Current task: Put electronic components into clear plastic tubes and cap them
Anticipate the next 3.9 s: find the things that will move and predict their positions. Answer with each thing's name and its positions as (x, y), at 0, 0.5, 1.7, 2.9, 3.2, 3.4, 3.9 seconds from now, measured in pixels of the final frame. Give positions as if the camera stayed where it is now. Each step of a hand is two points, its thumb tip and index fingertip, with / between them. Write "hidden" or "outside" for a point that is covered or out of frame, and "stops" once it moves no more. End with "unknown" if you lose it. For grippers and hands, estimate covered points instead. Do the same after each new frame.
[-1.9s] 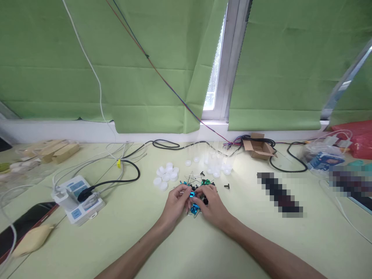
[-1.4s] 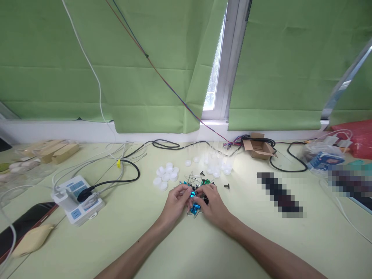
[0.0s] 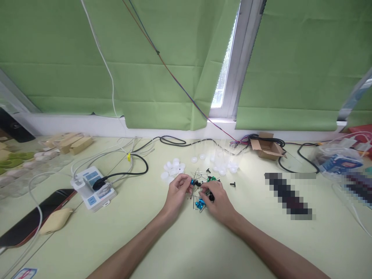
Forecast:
left hand: (192, 177)/(192, 182) (199, 181)/(198, 186) (198, 193)/(208, 200) (199, 198)/(210, 204) (197, 197)/(212, 199) (193, 189)/(205, 190) (195, 153)/(184, 145)
right hand: (203, 192)/(201, 192) (201, 193)/(200, 185) (213, 182)/(207, 175) (211, 190)/(206, 191) (212, 188)/(209, 190) (215, 185)/(212, 187) (211, 186)/(208, 189)

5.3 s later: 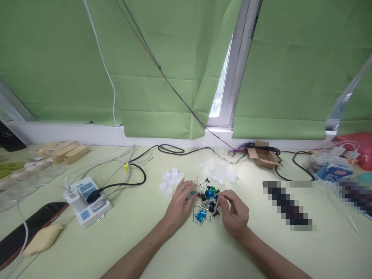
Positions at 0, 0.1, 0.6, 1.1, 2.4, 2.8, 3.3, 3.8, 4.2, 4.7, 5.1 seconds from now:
right hand: (222, 198)/(218, 198) (222, 202)/(217, 201) (219, 206)/(215, 206) (217, 199)/(215, 206) (210, 198)/(210, 205) stops

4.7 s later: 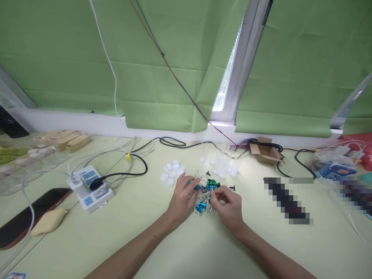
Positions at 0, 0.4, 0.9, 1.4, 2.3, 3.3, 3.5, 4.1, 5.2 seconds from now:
right hand: (212, 191)/(214, 200) (211, 192)/(211, 199) (215, 188)/(212, 192) (211, 186)/(210, 191) (211, 187)/(207, 194) (211, 188)/(205, 196) (208, 190)/(206, 199) (207, 190)/(206, 202) (205, 196)/(209, 206)

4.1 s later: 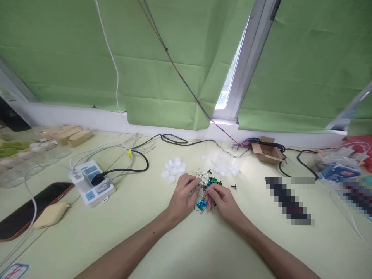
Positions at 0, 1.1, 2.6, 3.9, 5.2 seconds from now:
clear plastic tube: (195, 186) (196, 188) (198, 190) (207, 194) (214, 195)
left hand: (197, 186)/(203, 181) (197, 188)/(206, 185) (200, 190)/(208, 184) (205, 197)/(213, 184) (184, 179)/(187, 177)
right hand: (209, 188)/(208, 199) (207, 194)/(210, 204) (208, 192)/(211, 202) (207, 201)/(208, 190) (216, 192)/(218, 186)

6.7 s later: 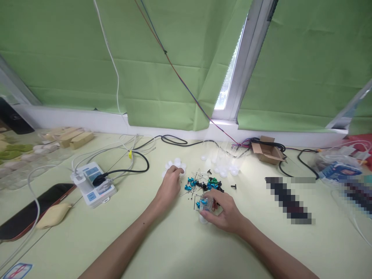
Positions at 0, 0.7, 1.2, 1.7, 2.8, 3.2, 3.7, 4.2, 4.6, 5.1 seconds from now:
clear plastic tube: (206, 208) (205, 208) (204, 207) (202, 208) (210, 210) (211, 210) (211, 210) (210, 209) (200, 202) (196, 198)
white plastic cap: (179, 172) (178, 176) (178, 174) (191, 181) (202, 184) (203, 184) (203, 186) (202, 184) (197, 179) (201, 187)
left hand: (176, 177)/(185, 174) (180, 177)/(185, 175) (184, 173)/(186, 171) (196, 175)/(194, 176) (204, 186)/(205, 184) (204, 187)/(206, 185) (205, 189)/(207, 184) (205, 188)/(207, 183) (201, 182)/(202, 177) (204, 191)/(208, 184)
right hand: (203, 211)/(203, 202) (202, 211)/(203, 201) (202, 210)/(202, 201) (200, 211)/(203, 205) (204, 205)/(216, 206) (204, 202)/(216, 205) (204, 203)/(216, 205) (203, 202)/(215, 207) (222, 180)/(214, 189) (223, 181)/(218, 174)

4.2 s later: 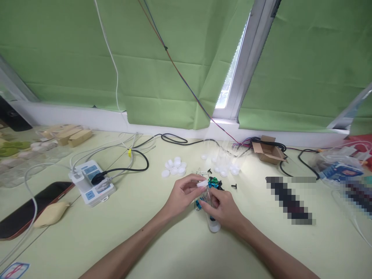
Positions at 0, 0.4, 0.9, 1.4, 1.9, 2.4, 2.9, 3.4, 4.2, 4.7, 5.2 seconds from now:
clear plastic tube: (210, 209) (200, 202) (196, 198) (197, 198) (196, 197) (196, 198) (196, 198) (198, 200) (196, 203) (202, 202) (204, 198)
white plastic cap: (202, 184) (197, 178) (202, 186) (200, 184) (198, 180) (198, 181) (198, 181) (201, 185) (198, 179) (196, 176) (196, 177)
thin metal pin: hidden hidden hidden hidden hidden (222, 176) (211, 185) (210, 187) hidden hidden hidden
left hand: (206, 188)/(207, 182) (201, 182)/(202, 176) (204, 190)/(209, 183) (202, 189)/(207, 181) (199, 184)/(204, 178) (199, 185)/(204, 179) (200, 185)/(205, 179) (202, 189)/(208, 182) (199, 183)/(202, 177) (197, 179)/(200, 175) (199, 182)/(201, 175)
right hand: (203, 202)/(216, 206) (222, 180)/(214, 189) (224, 180)/(218, 173) (224, 181)/(218, 182) (225, 181)/(222, 185) (229, 179)/(227, 185) (220, 187)/(212, 188) (218, 191)/(212, 188) (194, 209)/(195, 199) (201, 204)/(200, 203) (201, 202)/(201, 201)

